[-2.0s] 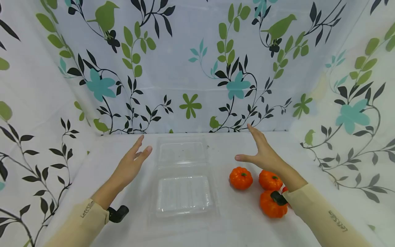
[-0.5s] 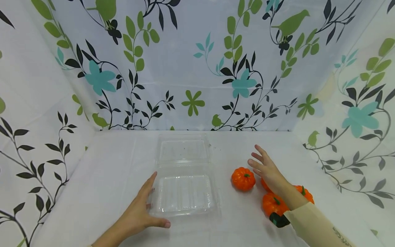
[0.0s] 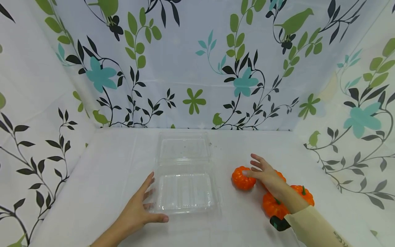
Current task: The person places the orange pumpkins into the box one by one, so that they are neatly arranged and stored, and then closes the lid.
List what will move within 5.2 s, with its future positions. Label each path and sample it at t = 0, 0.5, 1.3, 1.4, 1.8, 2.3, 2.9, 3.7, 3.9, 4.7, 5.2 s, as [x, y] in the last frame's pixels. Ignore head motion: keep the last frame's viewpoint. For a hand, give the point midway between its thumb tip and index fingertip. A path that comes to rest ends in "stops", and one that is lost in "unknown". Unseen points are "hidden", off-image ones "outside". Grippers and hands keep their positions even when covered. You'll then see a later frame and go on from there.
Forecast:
small orange pumpkin: [244, 178] [244, 178] [242, 178] [242, 178] [241, 176] [235, 173] [220, 173] [188, 175] [183, 178] [175, 185] [175, 185]
right hand: [244, 162] [241, 170] [238, 176] [238, 177] [237, 177] [232, 173] [217, 172] [187, 174] [182, 177] [173, 185] [173, 185]

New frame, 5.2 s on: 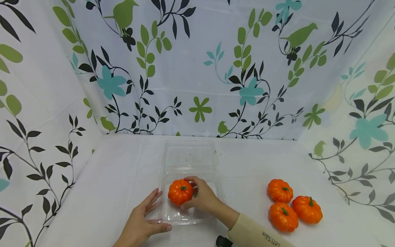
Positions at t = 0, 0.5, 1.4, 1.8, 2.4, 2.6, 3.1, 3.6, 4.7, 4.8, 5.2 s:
right hand: [179, 192] [178, 190] [177, 191] [182, 189] [226, 181] [251, 181] [307, 184] [313, 203] [289, 215] [288, 215] [284, 213]

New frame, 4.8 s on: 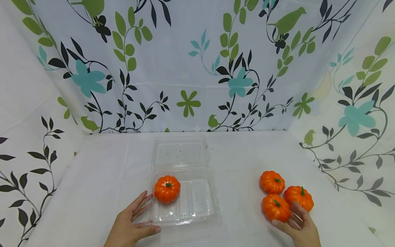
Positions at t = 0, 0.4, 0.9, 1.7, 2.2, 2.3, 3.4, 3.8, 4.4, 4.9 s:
small orange pumpkin: [276, 209] [276, 209] [275, 208] [268, 207] [257, 202] [253, 201] [221, 178] [215, 175] [210, 175] [203, 182]
right hand: [279, 207] [275, 206] [272, 204] [266, 204] [256, 200] [252, 198] [222, 177] [216, 173] [210, 175] [203, 180]

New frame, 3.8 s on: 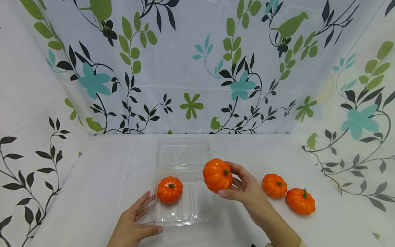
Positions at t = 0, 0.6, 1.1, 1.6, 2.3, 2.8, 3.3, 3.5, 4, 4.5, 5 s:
small orange pumpkin: [217, 176] [212, 176] [205, 183] [202, 185] [198, 188] stops
right hand: [218, 175] [213, 176] [205, 181] [201, 185] [197, 188] [197, 190] [197, 189] [198, 188] [198, 188] [197, 188] [202, 180]

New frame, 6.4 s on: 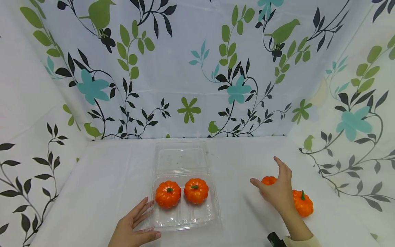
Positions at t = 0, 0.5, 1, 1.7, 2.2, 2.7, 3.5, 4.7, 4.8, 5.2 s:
small orange pumpkin: [269, 184] [269, 184] [269, 184] [272, 187] [271, 187] [271, 187] [267, 185] [245, 186] [242, 186] [229, 191]
right hand: [259, 167] [268, 173] [268, 181] [268, 185] [269, 186] [269, 187] [263, 185] [242, 184] [240, 184] [230, 188]

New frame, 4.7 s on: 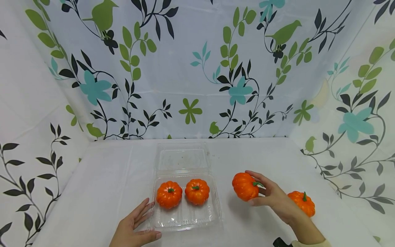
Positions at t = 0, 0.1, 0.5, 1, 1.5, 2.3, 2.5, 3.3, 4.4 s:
small orange pumpkin: [246, 187] [243, 187] [230, 191] [210, 199] [195, 201] [177, 205] [175, 207] [172, 213] [170, 214]
right hand: [243, 185] [241, 184] [231, 188] [213, 196] [199, 197] [183, 200] [181, 201] [177, 208] [173, 210]

